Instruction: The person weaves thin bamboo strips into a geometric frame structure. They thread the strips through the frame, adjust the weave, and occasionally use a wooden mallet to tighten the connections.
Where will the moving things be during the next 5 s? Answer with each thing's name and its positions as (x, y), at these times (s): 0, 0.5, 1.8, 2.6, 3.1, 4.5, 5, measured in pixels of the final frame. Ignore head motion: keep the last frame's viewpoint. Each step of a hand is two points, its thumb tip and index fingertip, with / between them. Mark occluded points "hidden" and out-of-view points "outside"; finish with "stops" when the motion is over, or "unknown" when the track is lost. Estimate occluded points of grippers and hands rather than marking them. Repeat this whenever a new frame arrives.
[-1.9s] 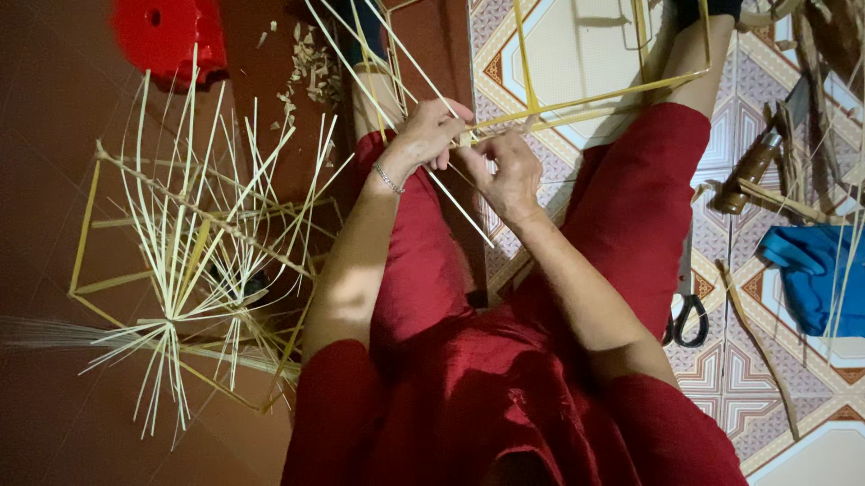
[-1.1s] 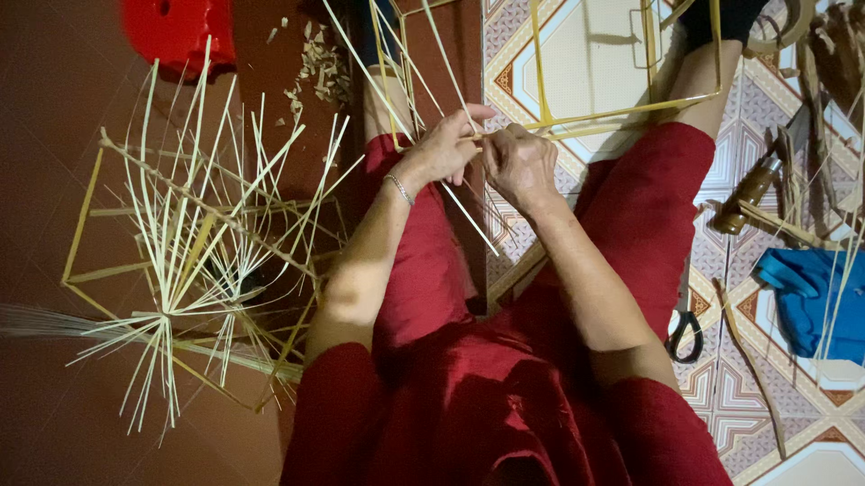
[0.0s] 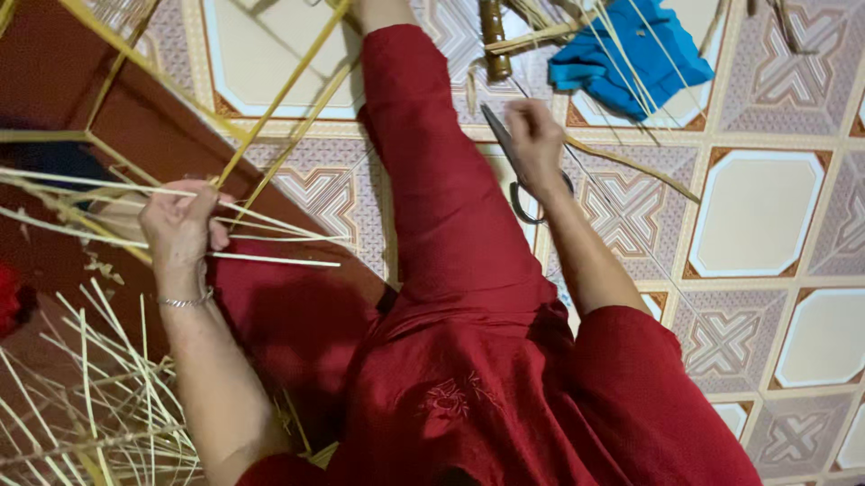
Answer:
yellow box frame with bamboo strips: (176, 74) (185, 72) (197, 75) (207, 76) (208, 77) (204, 69) (191, 71)
flat tan dried fiber strand: (635, 165) (596, 139) (343, 205) (335, 215) (290, 211) (183, 76) (213, 99)
left hand: (211, 189)/(207, 187) (200, 192)/(200, 189) (226, 168)/(223, 171) (231, 170)/(228, 172) (233, 171)/(224, 175) (242, 175)/(241, 173) (241, 178)/(236, 168)
right hand: (512, 111)/(511, 107) (681, 151)/(670, 169) (296, 188)/(304, 194) (286, 201)/(292, 213) (261, 190)/(256, 199) (194, 136)/(191, 116) (252, 166)/(225, 156)

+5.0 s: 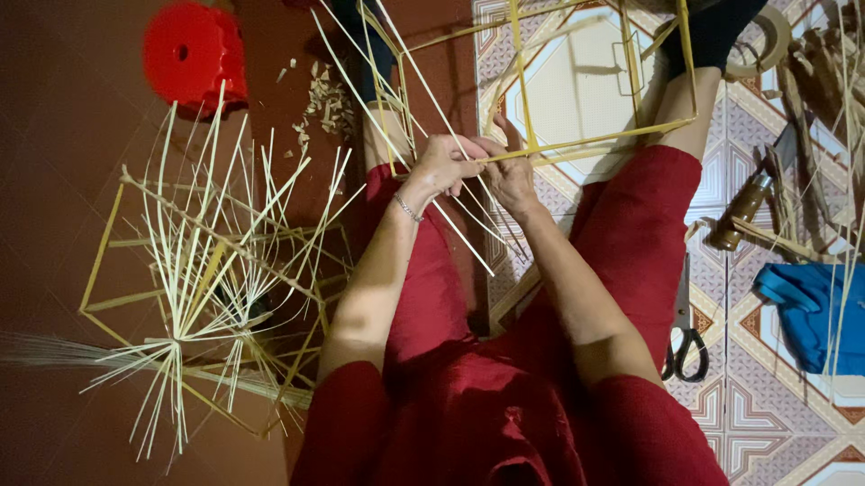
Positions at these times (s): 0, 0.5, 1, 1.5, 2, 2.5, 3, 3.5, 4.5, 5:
yellow box frame with bamboo strips: (523, 78) (523, 79) (526, 75) (522, 76) (524, 78) (517, 80) (501, 70) (531, 55) (523, 56) (545, 85)
flat tan dried fiber strand: (507, 101) (503, 201) (531, 163) (477, 56) (454, 115) (515, 188) (560, 230) stops
thin pale bamboo strip: (846, 263) (846, 263) (846, 263) (846, 263) (846, 263) (846, 263) (846, 263) (860, 266) (774, 247) (588, 194)
left hand: (481, 167)/(481, 157) (481, 164)/(480, 158) (482, 165)/(485, 153) (486, 161)/(489, 160) (479, 167)/(481, 155) (439, 179)/(443, 166) (461, 154)/(476, 147) (469, 144)/(478, 141) (470, 144)/(477, 139) (577, 215)/(579, 212)
right hand: (483, 162)/(477, 143) (500, 198)/(508, 197) (533, 105)/(514, 126) (533, 38)/(496, 83) (491, 179)/(497, 181) (510, 175)/(521, 178) (593, 210)/(596, 208) (833, 288)/(853, 283) (719, 301)/(730, 288) (571, 280)/(570, 261)

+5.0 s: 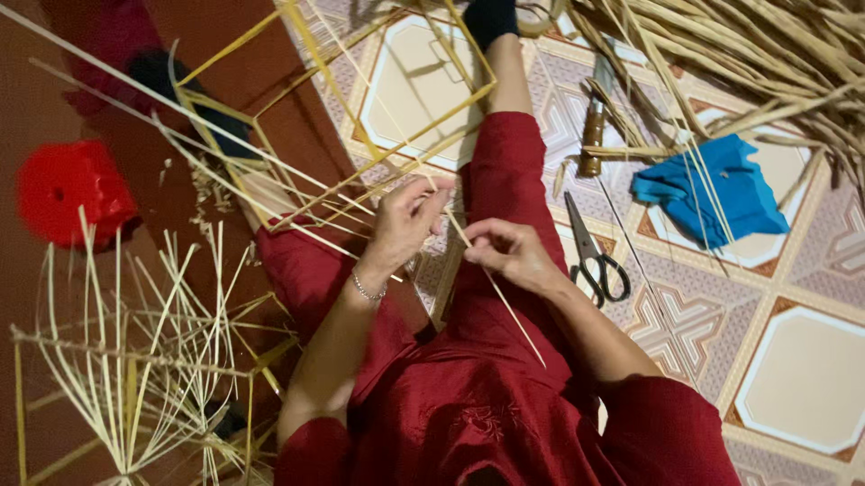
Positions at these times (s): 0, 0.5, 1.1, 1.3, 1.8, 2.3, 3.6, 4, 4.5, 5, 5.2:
flat tan dried fiber strand: (434, 215) (434, 215) (434, 215) (434, 215) (434, 215) hidden (403, 192) (376, 179) (385, 168) (388, 155) (374, 149)
thin pale bamboo strip: (426, 175) (372, 156) (385, 159) (386, 177) (394, 178) (463, 189) (210, 157) (175, 139) (306, 134) stops
thin pale bamboo strip: (679, 146) (679, 146) (582, 187) (561, 203) (524, 205) (480, 199) (192, 155) (159, 143) (288, 123) (289, 117) (283, 124)
left hand: (442, 196)/(446, 192) (386, 173)/(399, 166) (402, 177)/(412, 166) (401, 177)/(413, 169) (412, 178)/(422, 168) (475, 179)/(482, 170) (257, 162)/(265, 152) (223, 136)/(224, 125) (332, 137)/(337, 145) (346, 147)/(345, 150) (353, 155)/(347, 142)
right hand: (470, 254)/(464, 238) (621, 184)/(635, 181) (585, 208)/(577, 206) (560, 228)/(552, 220) (531, 259)/(524, 254) (500, 250)/(493, 245) (422, 184)/(416, 192) (374, 185)/(372, 163) (388, 170)/(399, 181) (361, 111)/(358, 134) (347, 87)/(339, 113)

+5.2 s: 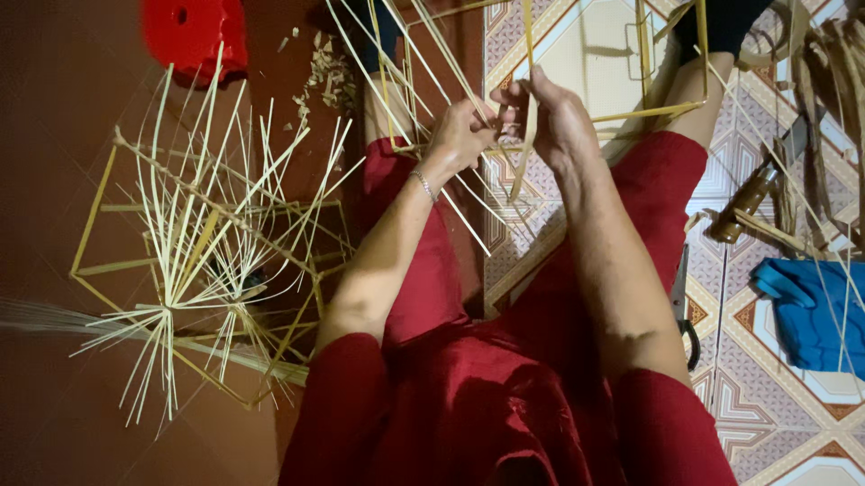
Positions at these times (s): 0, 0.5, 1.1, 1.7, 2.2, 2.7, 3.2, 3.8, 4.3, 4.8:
yellow box frame with bamboo strips: (530, 62) (536, 94) (533, 76) (533, 62) stops
flat tan dried fiber strand: (528, 142) (517, 148) (508, 161) (496, 159) (488, 173) (487, 172) (497, 150) (524, 136) (530, 155) (575, 178)
thin pale bamboo strip: (466, 92) (473, 103) (447, 110) (445, 120) (437, 118) (434, 118) (439, 104) (437, 103) (436, 110) (435, 111)
thin pale bamboo strip: (459, 74) (471, 91) (488, 86) (449, 79) (464, 105) (460, 101) (442, 124) (436, 127) (432, 131) (431, 132)
left hand: (493, 132)/(493, 116) (496, 135)/(500, 125) (495, 139)/(492, 142) (493, 140)/(495, 130) (494, 137)/(491, 131) (492, 142)/(490, 142) (492, 161)/(505, 123) (498, 148)/(508, 124) (503, 160)/(507, 156) (506, 153)/(499, 130)
right hand: (540, 65)/(513, 87) (520, 164)/(521, 160) (505, 165)/(508, 159) (499, 172)/(507, 168) (476, 171)/(479, 149) (481, 172)/(476, 174) (519, 184)/(531, 182) (547, 76)/(525, 96) (528, 158)/(529, 156) (566, 120)/(547, 130)

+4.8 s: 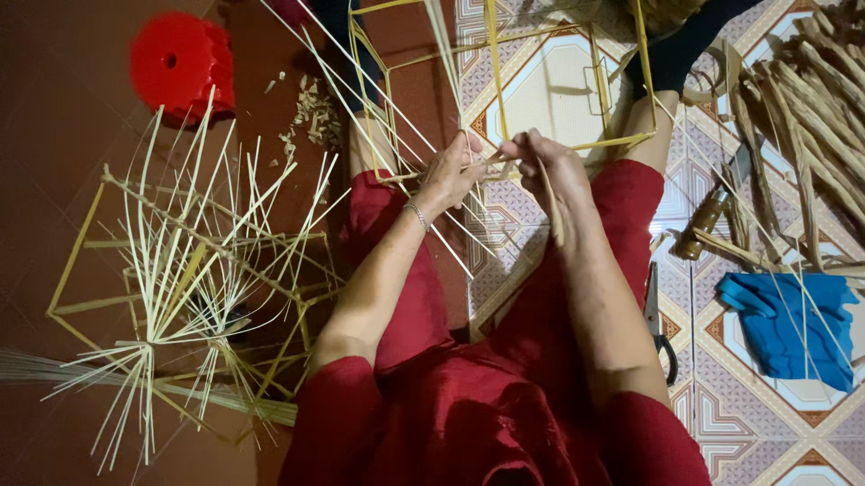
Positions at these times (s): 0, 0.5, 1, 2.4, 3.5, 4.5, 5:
yellow box frame with bamboo strips: (500, 86) (500, 85) (498, 88) (481, 77) (509, 88) (493, 84) (498, 84)
flat tan dried fiber strand: (547, 189) (543, 93) (503, 176) (479, 197) hidden (507, 188) (549, 185)
thin pale bamboo strip: (416, 132) (417, 133) (414, 133) (419, 115) (435, 114) (404, 126) (407, 125)
thin pale bamboo strip: (414, 151) (414, 152) (413, 154) (414, 123) (429, 127) (416, 105) (426, 107)
thin pale bamboo strip: (741, 196) (741, 196) (741, 196) (741, 196) (568, 121) (466, 111) (473, 115)
left hand: (484, 169)/(477, 149) (474, 169)/(488, 162) (478, 168)/(484, 161) (467, 167)/(471, 162) (572, 260)/(583, 236) (473, 107)/(471, 124) (482, 135)/(478, 136)
right hand: (536, 137)/(520, 147) (524, 84)/(501, 114) (499, 187)/(504, 189) (669, 194)/(673, 192) (551, 189)/(561, 171) (498, 186)/(516, 189) (517, 139)/(514, 157)

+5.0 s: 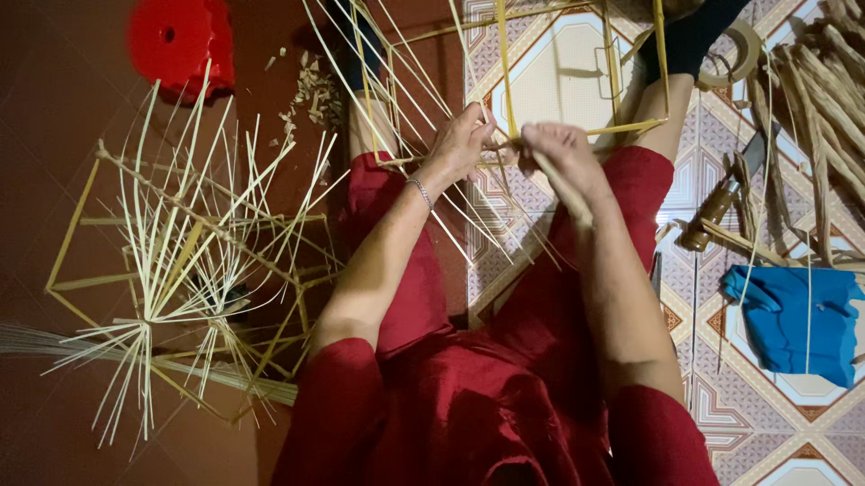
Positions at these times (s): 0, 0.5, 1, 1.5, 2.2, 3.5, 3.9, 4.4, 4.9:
yellow box frame with bamboo strips: (508, 74) (509, 79) (508, 89) (510, 93) (512, 72) (502, 76) (508, 82) (502, 72) (504, 72)
flat tan dried fiber strand: (557, 182) (500, 102) (491, 153) (498, 165) (494, 179) (536, 59) (518, 179) (543, 129) (565, 80)
thin pale bamboo strip: (432, 97) (437, 101) (439, 105) (442, 105) (434, 119) (430, 106) (441, 112) (433, 107) (432, 111)
thin pale bamboo strip: (481, 108) (483, 113) (477, 112) (472, 119) (474, 119) (464, 137) (476, 143) (469, 139) (467, 143)
left hand: (489, 128)/(485, 129) (499, 144)/(499, 123) (496, 146)/(497, 147) (498, 144)/(497, 147) (496, 137)/(497, 138) (499, 153)/(501, 145) (507, 163)/(506, 155) (502, 147)/(500, 133) (495, 154)/(507, 149)
right hand: (526, 133)/(522, 152) (535, 51)/(505, 76) (495, 170)/(497, 160) (498, 172)/(509, 165) (492, 179)/(496, 178) (511, 79)/(501, 56) (509, 175)/(517, 162) (525, 129)/(537, 130) (506, 85)/(517, 70)

